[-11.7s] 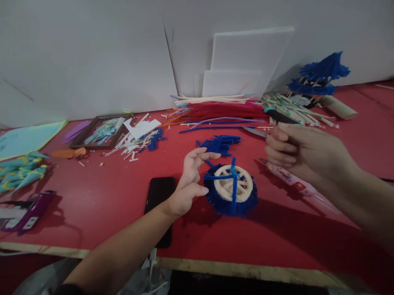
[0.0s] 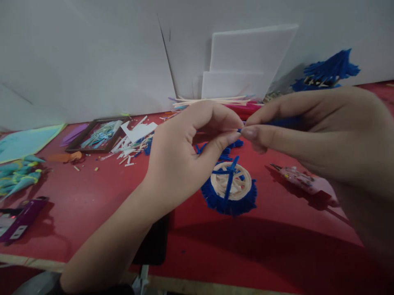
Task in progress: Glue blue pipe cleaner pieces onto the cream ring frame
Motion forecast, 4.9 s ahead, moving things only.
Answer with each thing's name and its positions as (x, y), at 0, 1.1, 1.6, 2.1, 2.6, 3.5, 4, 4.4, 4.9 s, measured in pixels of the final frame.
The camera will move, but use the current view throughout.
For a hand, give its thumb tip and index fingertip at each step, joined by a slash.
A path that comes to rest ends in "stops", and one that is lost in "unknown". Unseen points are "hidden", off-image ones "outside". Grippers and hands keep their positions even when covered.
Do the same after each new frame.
blue pipe cleaner piece: (280, 123) (251, 143) (247, 160) (241, 160) (257, 180) (246, 177) (245, 180) (245, 180) (241, 176)
left hand: (244, 131)/(239, 133) (212, 148)/(212, 150) (214, 148)/(215, 161) (208, 148)/(211, 166) (226, 156)/(231, 177) (222, 177)/(236, 161) (220, 176)/(236, 165) (225, 175)/(237, 172) (224, 173)/(237, 176)
right hand: (241, 129)/(242, 134) (248, 145)/(255, 146) (265, 156)/(263, 167) (261, 151)/(250, 164) (245, 168)/(248, 177) (250, 173)/(247, 177) (246, 177)/(247, 181) (245, 173)/(244, 180) (242, 177)/(242, 178)

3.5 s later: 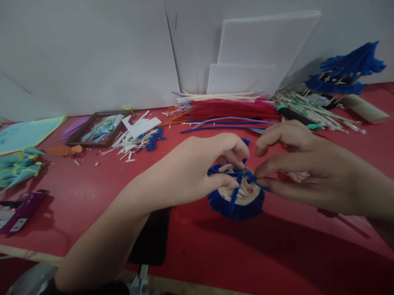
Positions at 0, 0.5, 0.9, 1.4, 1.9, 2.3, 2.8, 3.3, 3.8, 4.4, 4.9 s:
blue pipe cleaner piece: (254, 180) (253, 183) (252, 183) (248, 179) (248, 179) (248, 179) (259, 188) (255, 189) (256, 190) (256, 191) (261, 192)
left hand: (228, 178)/(244, 162) (226, 178)/(244, 167) (231, 177)/(244, 175) (230, 175)/(244, 179) (232, 175)/(246, 180) (231, 175)/(245, 180) (229, 177)/(246, 177) (224, 179)/(238, 174) (213, 163)/(235, 164) (225, 198)/(240, 152) (216, 203)/(239, 153)
right hand: (260, 177)/(256, 181) (255, 180)/(255, 185) (253, 176)/(252, 183) (250, 180)/(250, 181) (245, 176)/(248, 182) (246, 177)/(250, 184) (260, 177)/(255, 173) (282, 193)/(260, 195) (286, 196)/(260, 201) (292, 197)/(264, 203) (301, 194)/(303, 201)

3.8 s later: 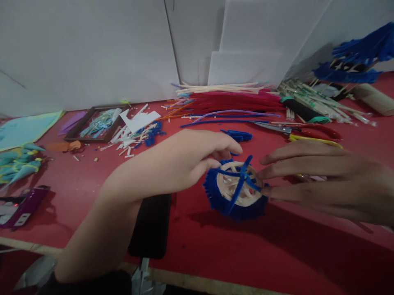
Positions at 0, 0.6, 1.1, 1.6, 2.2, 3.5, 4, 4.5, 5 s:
left hand: (213, 158)/(236, 160) (225, 195)/(241, 146) (215, 199)/(241, 148) (209, 155)/(206, 152) (198, 162)/(196, 171) (256, 171)/(270, 182) (206, 150)/(215, 166) (161, 135)/(165, 132) (223, 220)/(221, 211)
right hand: (289, 193)/(262, 197) (296, 194)/(265, 199) (305, 191)/(307, 197) (336, 209)/(341, 219) (322, 169)/(313, 172) unknown

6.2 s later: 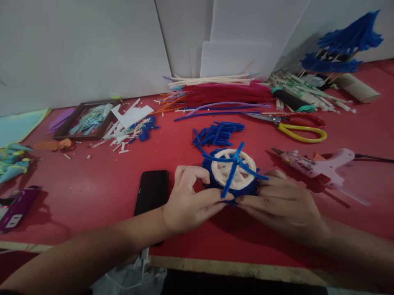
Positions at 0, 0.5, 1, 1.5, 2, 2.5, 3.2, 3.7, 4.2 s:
left hand: (225, 195)/(226, 195) (228, 198)/(228, 200) (228, 202)/(227, 200) (217, 199)/(214, 194) (211, 187)/(212, 191) (213, 192)/(217, 191) (219, 200)/(220, 194) (220, 200)/(220, 197) (205, 173)/(201, 174)
right hand: (244, 199)/(237, 202) (244, 197)/(236, 202) (243, 199)/(238, 203) (251, 200)/(243, 199) (247, 197)/(243, 196) (248, 195)/(244, 195) (245, 196)/(241, 196) (245, 192)/(240, 198) (295, 155)/(296, 168)

